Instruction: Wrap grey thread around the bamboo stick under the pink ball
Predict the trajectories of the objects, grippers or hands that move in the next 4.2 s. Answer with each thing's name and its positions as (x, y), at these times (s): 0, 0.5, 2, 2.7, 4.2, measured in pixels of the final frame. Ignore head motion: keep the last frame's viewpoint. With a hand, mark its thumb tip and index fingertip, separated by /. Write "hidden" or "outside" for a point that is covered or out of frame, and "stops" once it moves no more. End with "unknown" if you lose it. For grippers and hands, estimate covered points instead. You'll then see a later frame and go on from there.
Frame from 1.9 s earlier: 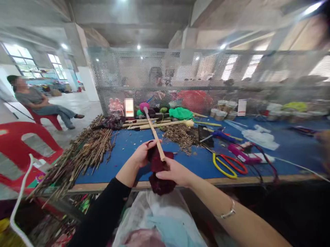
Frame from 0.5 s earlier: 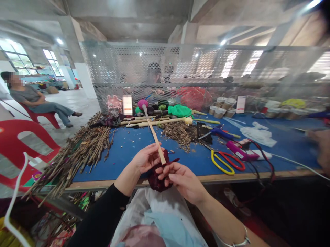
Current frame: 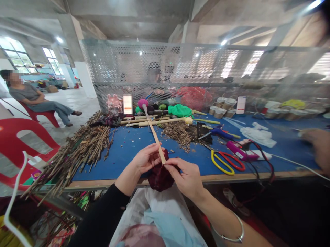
bamboo stick with pink ball: (154, 132) (153, 131) (151, 126) (150, 125) (147, 129)
small maroon cloth scrap: (162, 167) (161, 163) (161, 156) (159, 154) (166, 163)
right hand: (167, 165)/(163, 166) (166, 155)/(165, 151) (164, 159)/(157, 169) (167, 146)/(154, 168) (160, 193)/(154, 186)

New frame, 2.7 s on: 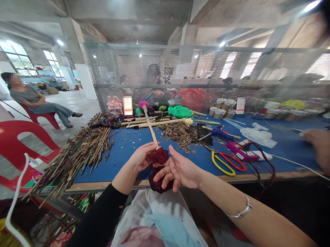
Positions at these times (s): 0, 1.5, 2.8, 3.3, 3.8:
bamboo stick with pink ball: (151, 127) (146, 131) stops
small maroon cloth scrap: (160, 156) (167, 164) (152, 166) stops
blue hot glue gun: (219, 132) (219, 132) (218, 132) (228, 115) (207, 132)
left hand: (157, 146)/(159, 144) (157, 150)/(158, 144) (150, 155)/(150, 148) (153, 152)/(148, 144) (153, 151)/(150, 147)
right hand: (168, 148)/(155, 169) (161, 195)/(155, 188) (218, 131)/(220, 133) (219, 117)/(221, 120) (204, 141)/(203, 146)

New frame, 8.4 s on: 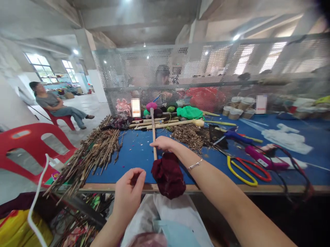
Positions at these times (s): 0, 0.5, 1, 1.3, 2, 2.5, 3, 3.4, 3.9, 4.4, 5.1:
bamboo stick with pink ball: (154, 134) (155, 133) (156, 133) (156, 132) (157, 131) (158, 131) (157, 131) (161, 130) (167, 129) (160, 133) (148, 122)
small maroon cloth scrap: (157, 169) (161, 165) (162, 165) (161, 164) (168, 162) (167, 162) (167, 161) (174, 162) (190, 159) (170, 174) (134, 188)
left hand: (145, 172)/(145, 174) (158, 168)/(171, 176) (156, 162)/(170, 169) (166, 163)/(174, 175) (160, 151)/(176, 167) (164, 164)/(173, 168) (161, 162)/(174, 165) (168, 168)/(177, 170) (183, 179)/(184, 186) (164, 150)/(166, 157) (159, 121)/(156, 123)
right hand: (149, 145)/(157, 147) (150, 139)/(157, 143) (152, 139)/(158, 142) (152, 139)/(158, 143) (154, 139)/(162, 142) (155, 138)/(160, 141) (155, 139)/(158, 141) (160, 137)/(160, 137) (165, 132)/(167, 132) (156, 138)/(158, 137) (166, 145)/(167, 149)

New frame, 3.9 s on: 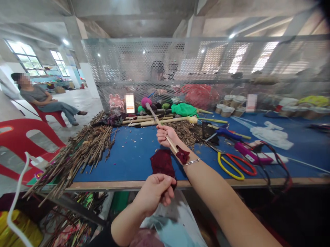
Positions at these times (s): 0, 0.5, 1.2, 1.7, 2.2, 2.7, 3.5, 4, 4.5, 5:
bamboo stick with pink ball: (160, 126) (154, 129) (141, 118) (157, 128) (168, 118) (168, 123) (169, 126) (164, 130) stops
small maroon cloth scrap: (183, 156) (162, 171) (124, 186) (131, 212) (130, 189) (129, 170) (141, 181) (147, 185) (143, 185) (140, 187)
left hand: (174, 176)/(175, 183) (156, 147)/(159, 153) (151, 117)/(148, 119) (160, 124)/(163, 129) unknown
right hand: (158, 128)/(160, 128) (149, 135)/(150, 133) (158, 142)/(159, 146) (164, 119)/(161, 123) (173, 96)/(174, 103) (174, 103)/(175, 108) (173, 100)/(174, 110) (169, 104)/(166, 114) stops

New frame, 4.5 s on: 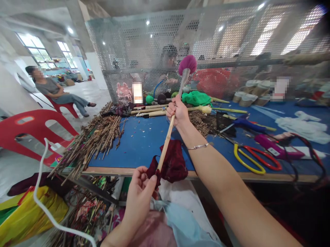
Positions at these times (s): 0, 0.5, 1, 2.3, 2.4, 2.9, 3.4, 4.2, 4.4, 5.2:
bamboo stick with pink ball: (173, 119) (173, 119) (175, 116) (171, 110) (170, 110) (170, 113) (170, 113) (165, 136) (168, 137) (178, 137)
small maroon cloth scrap: (154, 173) (150, 175) (147, 173) (146, 170) (149, 173) (146, 171) (152, 174) (159, 184) (166, 189) (182, 189)
left hand: (155, 173)/(150, 173) (157, 178)/(145, 166) (137, 175)/(139, 168) (147, 174)/(146, 164) (145, 173)/(148, 165) (148, 172)/(146, 161) (152, 174)/(153, 166) (163, 180)/(165, 174) (172, 186)/(172, 177) unknown
right hand: (179, 91)/(176, 102) (180, 90)/(176, 101) (183, 87)/(179, 99) (173, 93)/(175, 94) (170, 95)/(173, 94) (171, 98)/(174, 96) (170, 102)/(173, 99) (162, 129)/(168, 125) (171, 192)/(176, 200) (182, 192)/(186, 192)

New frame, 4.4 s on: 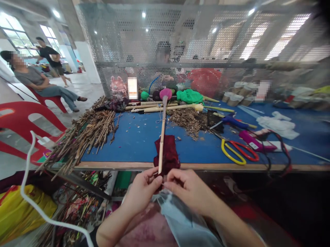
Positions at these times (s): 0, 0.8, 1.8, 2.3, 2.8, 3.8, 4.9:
bamboo stick with pink ball: (163, 132) (172, 131) (168, 129) (166, 129) (165, 129) (161, 129) (153, 122)
small maroon cloth scrap: (160, 180) (175, 179) (168, 176) (164, 177) (162, 175) (154, 169) (137, 159)
right hand: (165, 182)/(170, 189) (175, 181)/(179, 182) (168, 174)/(176, 180) (170, 182)/(165, 179) (168, 179)/(159, 176) (159, 169)/(147, 162) (145, 160)/(127, 144)

